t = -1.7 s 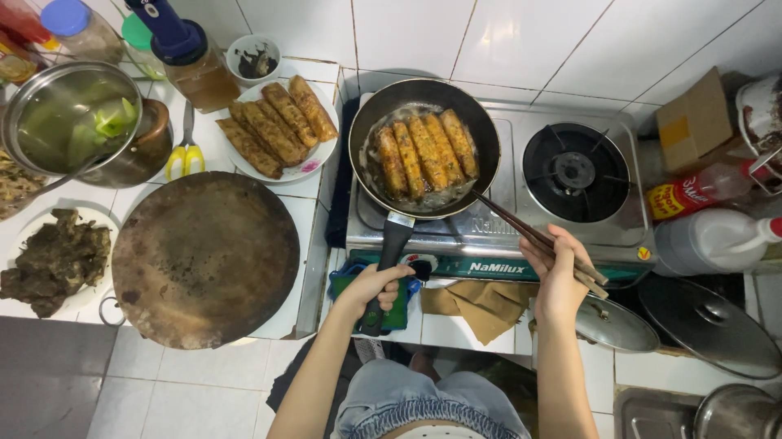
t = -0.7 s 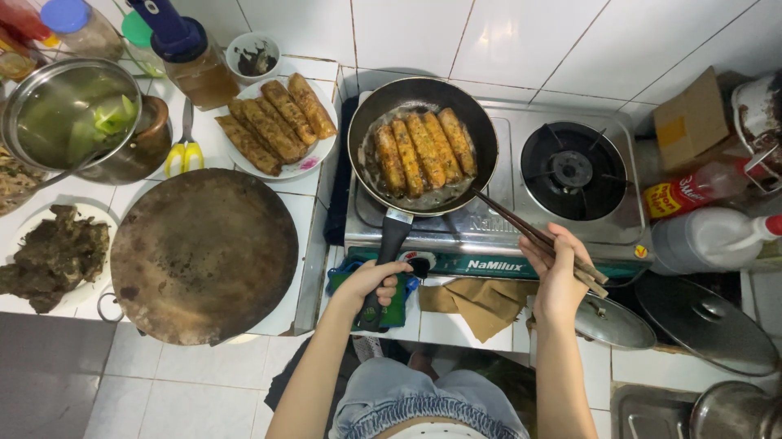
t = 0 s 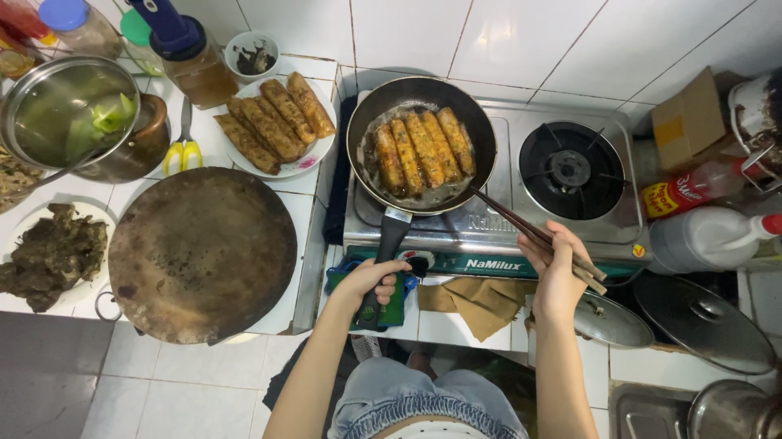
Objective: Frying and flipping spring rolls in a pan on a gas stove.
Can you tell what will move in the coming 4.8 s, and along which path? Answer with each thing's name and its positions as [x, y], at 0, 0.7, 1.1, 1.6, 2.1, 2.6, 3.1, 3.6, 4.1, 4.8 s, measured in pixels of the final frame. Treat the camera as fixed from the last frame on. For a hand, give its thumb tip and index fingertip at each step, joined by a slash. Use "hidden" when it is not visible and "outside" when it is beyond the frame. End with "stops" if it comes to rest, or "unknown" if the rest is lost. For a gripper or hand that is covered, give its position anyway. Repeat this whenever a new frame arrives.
wooden chopsticks: [540, 240] [523, 233] [449, 201] [429, 212] [418, 217] [420, 185] [405, 168] [436, 156] [481, 137] [523, 131]
black frying pan: [420, 145] [420, 145] [420, 145] [419, 146] [416, 145] [415, 145] [413, 144] [407, 145] stops
fried spring roll: [387, 159] [387, 159] [387, 159] [382, 158] [377, 159] [382, 159] [376, 155] [383, 163] [440, 115] [450, 108]
left hand: [403, 265]/[408, 269] [402, 264]/[407, 268] [405, 263]/[407, 268] [405, 266]/[411, 270] [405, 266]/[408, 271] [406, 265]/[399, 273] [406, 264]/[387, 275] stops
right hand: [562, 234]/[550, 224] [544, 230]/[533, 220] [455, 193]/[446, 188] [429, 201]/[421, 193] [411, 204]/[403, 197] [437, 176]/[429, 169] [404, 152]/[395, 146] [453, 140]/[447, 133] [520, 151]/[512, 137] [545, 124]/[539, 114]

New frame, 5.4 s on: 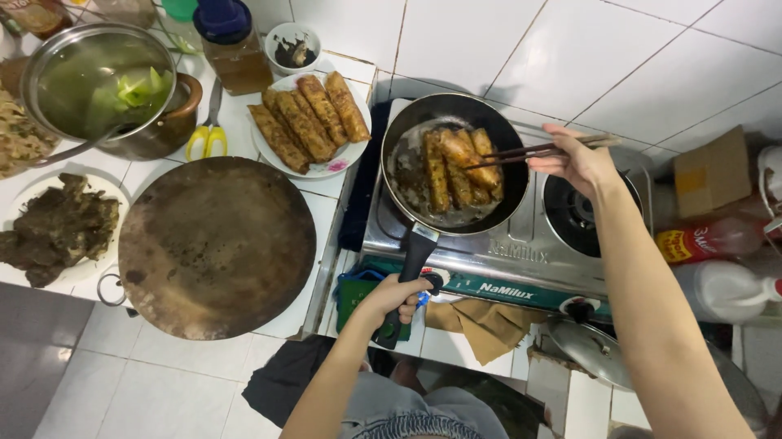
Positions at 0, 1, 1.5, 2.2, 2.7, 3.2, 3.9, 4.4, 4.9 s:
wooden chopsticks: [540, 151] [551, 158] [583, 221] [560, 262] [568, 266] [564, 262] stops
left hand: [429, 282]/[409, 295] [432, 282]/[419, 291] [426, 284]/[419, 289] [427, 281]/[420, 283] stops
right hand: [557, 137]/[543, 127] [570, 143]/[556, 136] [615, 222]/[602, 207] [588, 266]/[577, 251] [594, 267]/[580, 256] [594, 265]/[578, 253] [591, 263]/[575, 251] stops

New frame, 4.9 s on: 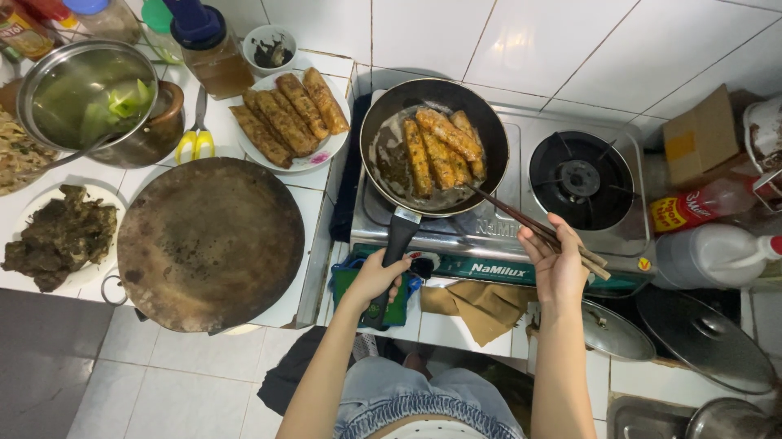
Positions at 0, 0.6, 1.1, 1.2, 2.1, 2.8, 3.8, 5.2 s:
wooden chopsticks: [539, 229] [537, 228] [536, 225] [536, 226] [538, 197] [490, 124] [491, 116] [488, 147]
fried spring roll: [448, 134] [448, 134] [448, 134] [448, 134] [448, 134] [446, 133] [438, 115] [308, 115]
right hand: [565, 228]/[551, 218] [564, 226]/[549, 214] [563, 224]/[548, 212] [563, 224]/[548, 213] [560, 191]/[546, 181] [499, 108]/[486, 104] [522, 108]/[513, 98] [496, 138]/[490, 129]

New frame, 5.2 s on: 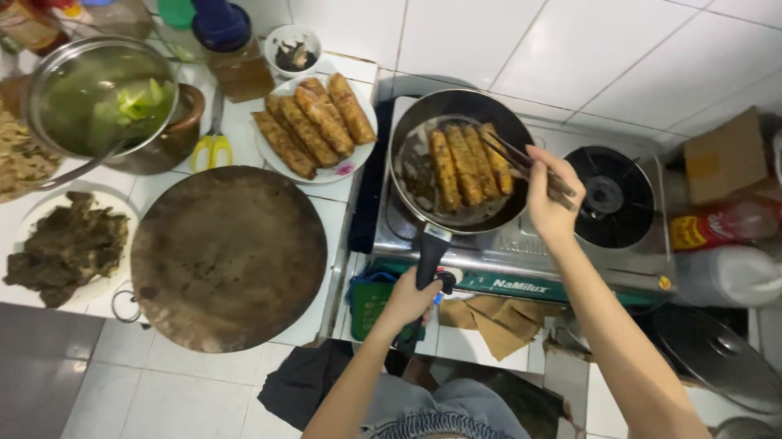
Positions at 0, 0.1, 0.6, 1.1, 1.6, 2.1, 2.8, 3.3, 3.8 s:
wooden chopsticks: [528, 168] [548, 186] [551, 211] [553, 194] [555, 186] [538, 206] [504, 205] [501, 200] [515, 210]
right hand: [538, 160]/[531, 150] [556, 175]/[547, 165] [550, 199]/[540, 188] [559, 182]/[552, 170] [568, 177]/[562, 166] [546, 203]/[535, 195] [508, 197]/[502, 185] [508, 194]/[502, 182] [530, 207]/[522, 196]

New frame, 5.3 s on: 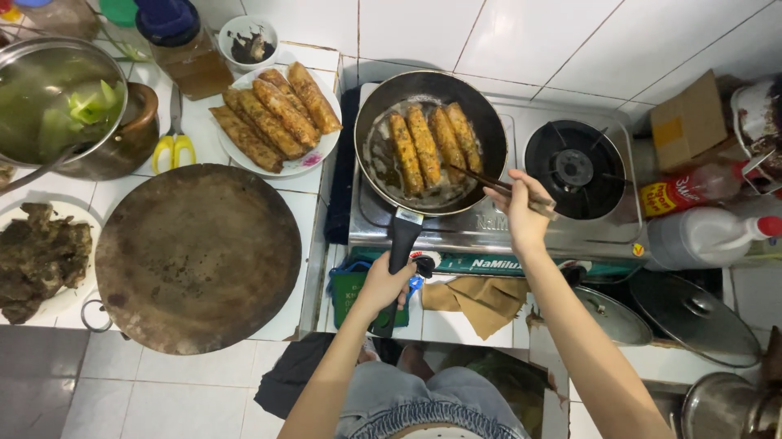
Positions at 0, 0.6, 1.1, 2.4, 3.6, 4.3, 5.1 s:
wooden chopsticks: [502, 190] [493, 191] [508, 197] [497, 190] [508, 201] [487, 196] [478, 208]
right hand: [519, 180]/[510, 172] [504, 181]/[497, 168] [514, 187]/[505, 178] [491, 180]/[484, 167] [505, 192]/[496, 184] [490, 187]/[486, 178] [471, 201]/[463, 186]

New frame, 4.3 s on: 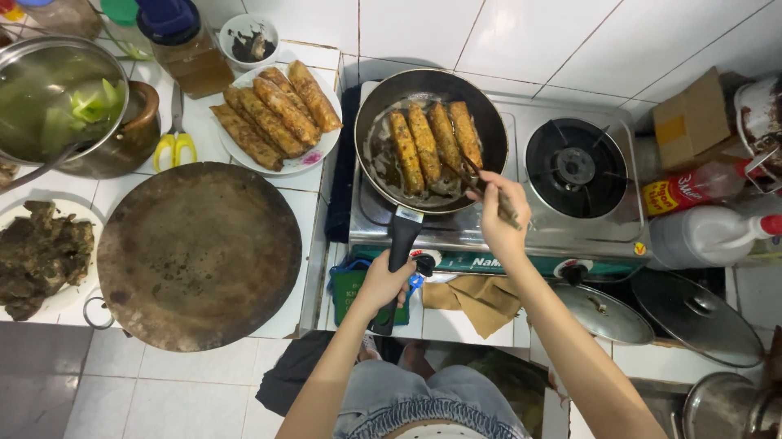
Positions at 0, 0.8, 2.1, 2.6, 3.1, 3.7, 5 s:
wooden chopsticks: [489, 193] [480, 205] [501, 189] [478, 166] [489, 173] [488, 186] [519, 182]
right hand: [492, 184]/[487, 175] [473, 198]/[464, 182] [518, 181]/[510, 170] [479, 156]/[472, 147] [506, 163]/[500, 152] [497, 177]/[489, 164] [536, 174]/[530, 164]

